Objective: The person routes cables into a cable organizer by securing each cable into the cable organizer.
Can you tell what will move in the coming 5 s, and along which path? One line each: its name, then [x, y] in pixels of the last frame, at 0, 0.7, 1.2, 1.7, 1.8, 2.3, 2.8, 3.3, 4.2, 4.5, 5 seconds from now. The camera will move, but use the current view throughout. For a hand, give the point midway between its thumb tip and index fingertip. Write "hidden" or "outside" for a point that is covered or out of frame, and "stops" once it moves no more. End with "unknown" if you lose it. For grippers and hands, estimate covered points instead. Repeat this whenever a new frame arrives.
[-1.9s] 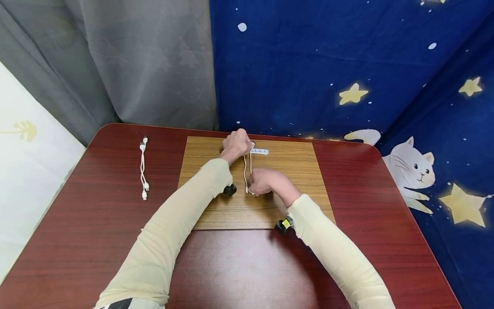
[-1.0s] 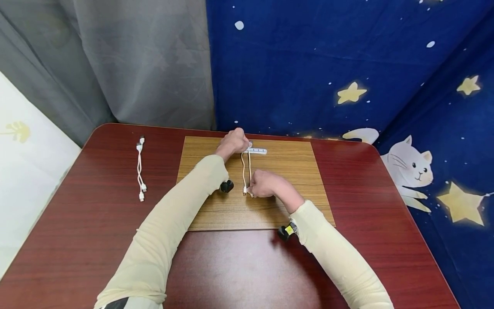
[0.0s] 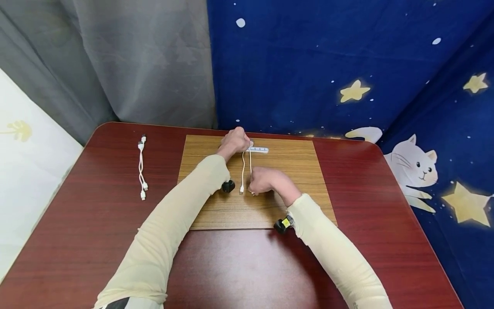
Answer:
white USB cable: [251, 167] [241, 173] stops
left hand: [246, 144] [233, 138] [223, 142] [218, 147] [216, 147] [205, 146] [195, 145] [184, 145] [159, 146] [152, 146] [147, 145]
right hand: [251, 192] [245, 179] [232, 174] [228, 179] [227, 180] [224, 182] [217, 186] [210, 189] [207, 191] stops

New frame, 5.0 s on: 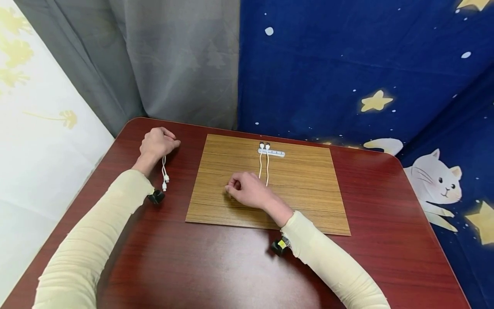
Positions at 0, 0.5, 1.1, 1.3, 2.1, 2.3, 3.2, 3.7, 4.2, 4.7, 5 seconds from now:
white USB cable: [164, 160] [164, 160] [165, 154] [166, 154] [167, 153] [166, 153] [166, 154] [166, 152] [166, 150] [163, 146] [164, 146]
left hand: [171, 141] [162, 135] [160, 134] [160, 133] [160, 135] [159, 135] [160, 135] [163, 131] [163, 128] [164, 124] [164, 122]
right hand: [223, 190] [224, 191] [226, 191] [226, 191] [226, 192] [226, 192] [221, 191] [214, 190] [209, 187] [201, 185] [199, 185]

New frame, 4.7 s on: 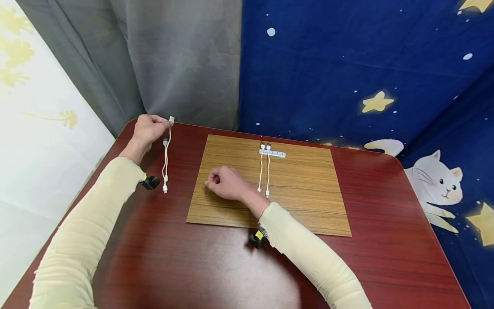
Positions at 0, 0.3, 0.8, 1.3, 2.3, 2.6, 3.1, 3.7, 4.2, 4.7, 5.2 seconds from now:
white USB cable: [168, 149] [167, 147] [169, 145] [170, 138] [188, 137] [192, 138] [194, 137] [195, 140] [200, 143] [205, 146] [213, 149]
left hand: [165, 124] [165, 123] [166, 119] [170, 114] [188, 113] [192, 114] [194, 115] [191, 113] [194, 114] [198, 118] [206, 122]
right hand: [202, 185] [200, 186] [200, 186] [201, 185] [196, 170] [188, 166] [184, 168] [189, 175] [197, 180] [203, 183] [211, 187]

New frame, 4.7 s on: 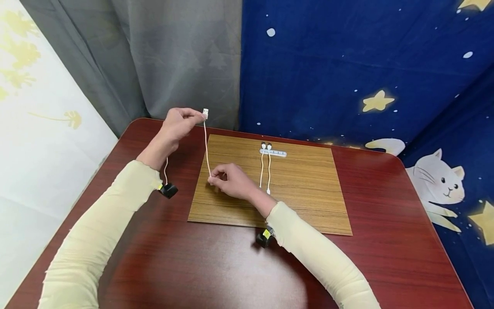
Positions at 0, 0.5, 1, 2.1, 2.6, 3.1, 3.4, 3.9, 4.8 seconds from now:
white USB cable: [206, 146] [214, 149] [222, 152] [235, 150] [239, 151] [242, 150] [245, 151] [248, 152] [254, 154]
left hand: [199, 117] [207, 122] [217, 124] [230, 122] [234, 123] [236, 122] [239, 123] [243, 124] [250, 127]
right hand: [204, 182] [212, 186] [218, 187] [230, 186] [234, 186] [238, 186] [240, 186] [244, 186] [249, 188]

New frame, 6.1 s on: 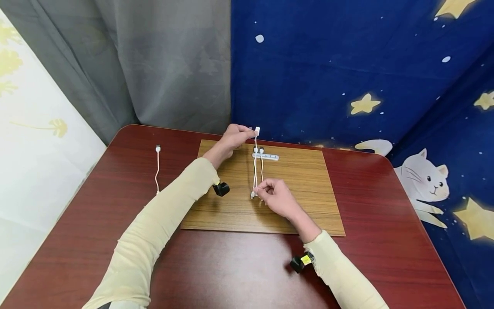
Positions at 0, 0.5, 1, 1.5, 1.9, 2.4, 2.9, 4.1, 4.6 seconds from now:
white USB cable: [255, 162] [257, 163] [260, 164] [262, 166] [264, 166] [264, 167] [266, 169] [268, 172] [270, 172]
left hand: [251, 136] [252, 138] [255, 139] [259, 141] [260, 143] [259, 144] [260, 146] [261, 150] [262, 151]
right hand: [251, 193] [252, 193] [255, 194] [257, 195] [259, 194] [261, 194] [263, 194] [269, 195] [271, 195]

